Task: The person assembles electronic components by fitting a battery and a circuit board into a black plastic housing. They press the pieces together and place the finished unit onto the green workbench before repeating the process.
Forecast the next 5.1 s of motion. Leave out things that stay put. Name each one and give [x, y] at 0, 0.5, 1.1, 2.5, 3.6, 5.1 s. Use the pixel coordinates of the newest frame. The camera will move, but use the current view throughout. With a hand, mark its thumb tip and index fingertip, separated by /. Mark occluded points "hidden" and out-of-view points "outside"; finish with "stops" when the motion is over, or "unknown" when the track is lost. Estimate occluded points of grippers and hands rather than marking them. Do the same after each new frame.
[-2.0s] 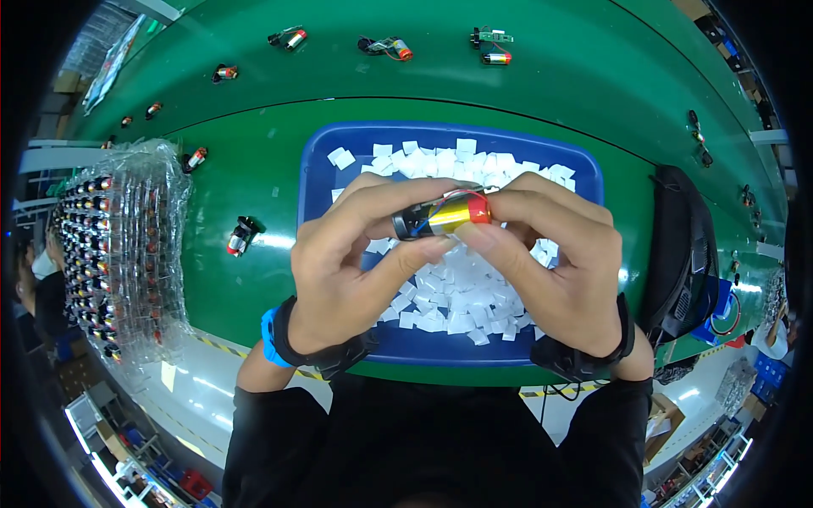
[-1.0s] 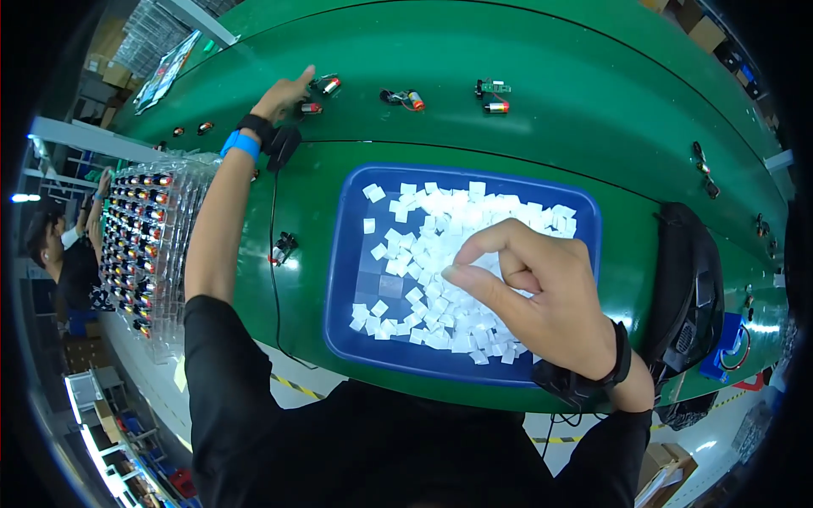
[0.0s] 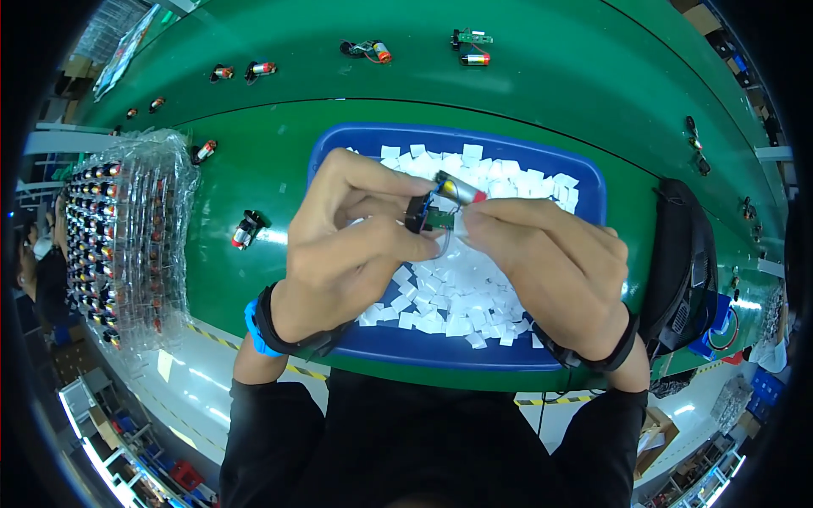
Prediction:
battery and circuit board unit with black housing: [442, 206] [439, 196] [455, 218] [448, 236] [440, 242] hidden
left hand: [417, 238]/[420, 223] [426, 222]/[437, 202] [435, 239]/[437, 219] [452, 264]/[463, 211] [437, 262]/[445, 202] [276, 52]/[276, 34]
right hand: [487, 244]/[483, 227] [482, 242]/[483, 223] [475, 238]/[473, 202] [495, 262]/[473, 234] [453, 279]/[470, 246] [460, 297]/[470, 258]

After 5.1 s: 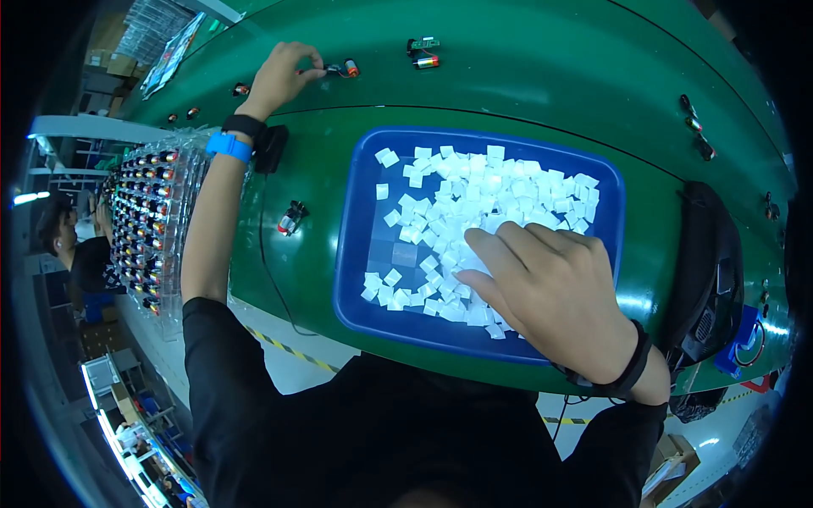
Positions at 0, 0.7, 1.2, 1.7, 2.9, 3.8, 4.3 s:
battery and circuit board unit with black housing: [342, 69] [500, 181] [467, 184] [473, 186] [468, 215] [468, 205] [461, 223]
left hand: [318, 63]/[316, 48] [462, 223]/[463, 192] [470, 225]/[467, 195] [473, 229]/[467, 197] [446, 180]/[468, 167] [465, 224]/[457, 166] [469, 233]/[467, 183]
right hand: [475, 280]/[483, 241] [530, 233]/[526, 207] [506, 223]/[508, 201] [510, 217]/[514, 202] [497, 233]/[485, 215] [497, 246]/[513, 204] [484, 233]/[486, 215]

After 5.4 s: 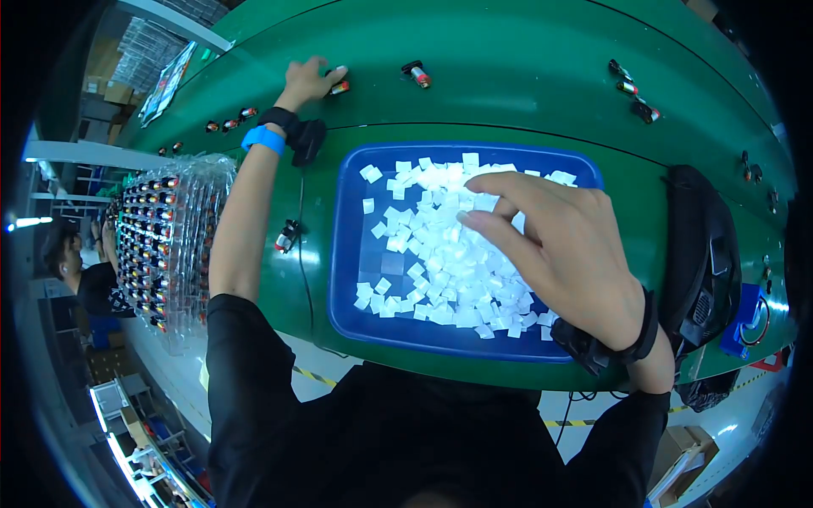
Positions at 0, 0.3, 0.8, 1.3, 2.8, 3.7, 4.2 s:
battery and circuit board unit with black housing: [337, 84] [367, 99] [442, 178] [434, 183] [424, 211] [404, 200] [411, 182]
left hand: [343, 64]/[325, 56] [368, 97]/[357, 73] [430, 202]/[420, 178] [442, 218]/[444, 195] [430, 219]/[438, 217] [440, 233]/[453, 194] [427, 218]/[428, 167]
right hand: [483, 223]/[485, 193] [482, 211]/[484, 176] [485, 215]/[482, 197] [493, 209]/[494, 191] [473, 237]/[464, 208] [480, 230]/[464, 211] [470, 244]/[479, 215]

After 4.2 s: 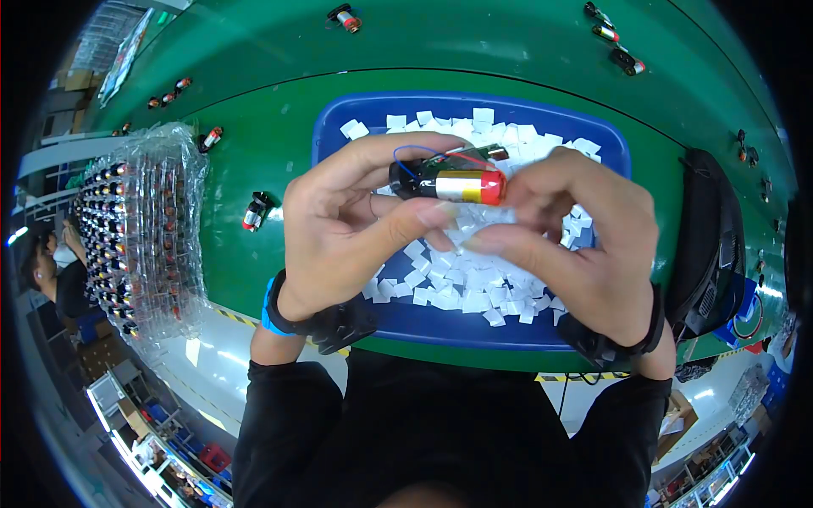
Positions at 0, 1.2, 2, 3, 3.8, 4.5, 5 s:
battery and circuit board unit with black housing: [448, 179] [224, 72] stops
battery and circuit board unit with black housing: [257, 211] [257, 211] [469, 194] [466, 150] [464, 158] [473, 173] [486, 186]
left hand: [442, 205]/[439, 130] [250, 54]/[225, 48] [470, 220]/[454, 150] [434, 185]/[450, 143] [432, 168]/[447, 139] [452, 205]/[439, 136] [461, 216]/[453, 159]
right hand: [497, 239]/[511, 201] [576, 190]/[577, 175] [469, 251]/[491, 169] [492, 190]/[494, 149] [514, 186]/[516, 152] [535, 207]/[545, 166] [504, 209]/[506, 167]

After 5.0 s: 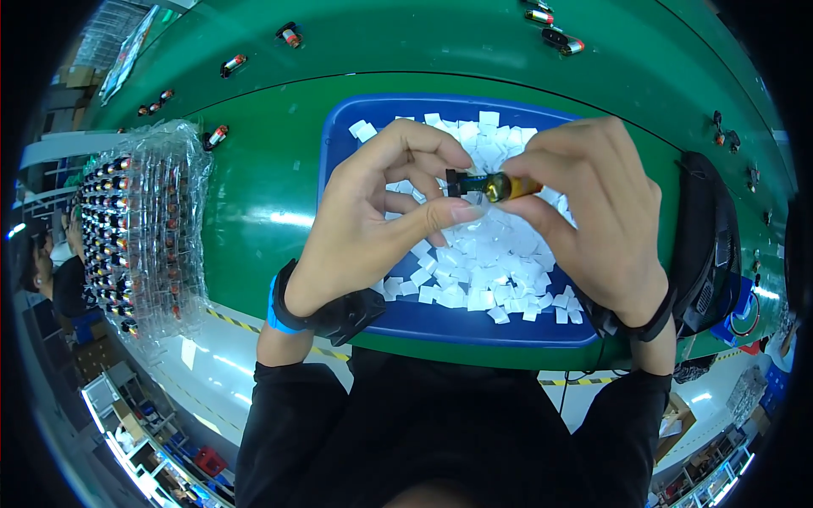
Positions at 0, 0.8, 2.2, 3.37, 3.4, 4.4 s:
battery and circuit board unit with black housing: [492, 187] [442, 230] [489, 185] [295, 48] stops
battery and circuit board unit with black housing: [215, 136] [215, 136] [215, 136] [215, 136] [215, 136] [446, 189]
left hand: [472, 213]/[463, 158] [442, 187]/[459, 180] [476, 214]/[473, 145] [277, 45]/[266, 38] [255, 52]/[242, 41] [439, 184]/[438, 137]
right hand: [511, 207]/[516, 165] [481, 257]/[483, 231] [504, 217]/[520, 192] [520, 214]/[514, 167] [523, 214]/[516, 165] [494, 231]/[491, 181]

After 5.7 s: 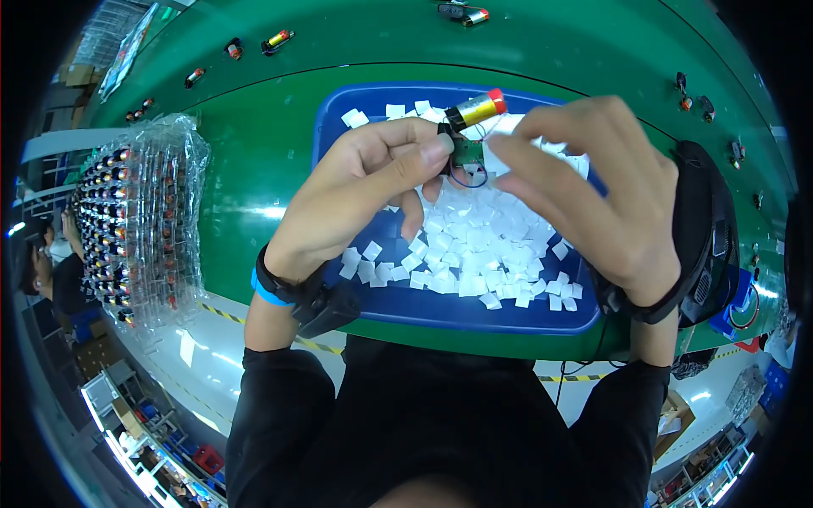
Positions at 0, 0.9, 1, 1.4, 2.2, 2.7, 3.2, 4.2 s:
battery and circuit board unit with black housing: [469, 132] [488, 153] [485, 157] [494, 143] [479, 169] [464, 175] [478, 176] [463, 167]
left hand: [440, 148]/[453, 160] [462, 188]/[478, 151] [468, 189]/[477, 154] [466, 208]/[489, 157] [465, 174]/[475, 151] [466, 206]/[477, 156] [477, 212]/[480, 155] [454, 200]/[456, 145]
right hand: [517, 171]/[516, 130] [516, 162]/[517, 125] [517, 165]/[512, 129] [528, 143]/[522, 111] [517, 205]/[519, 175] [507, 192]/[506, 176] [508, 195]/[500, 180] [482, 200]/[494, 168]

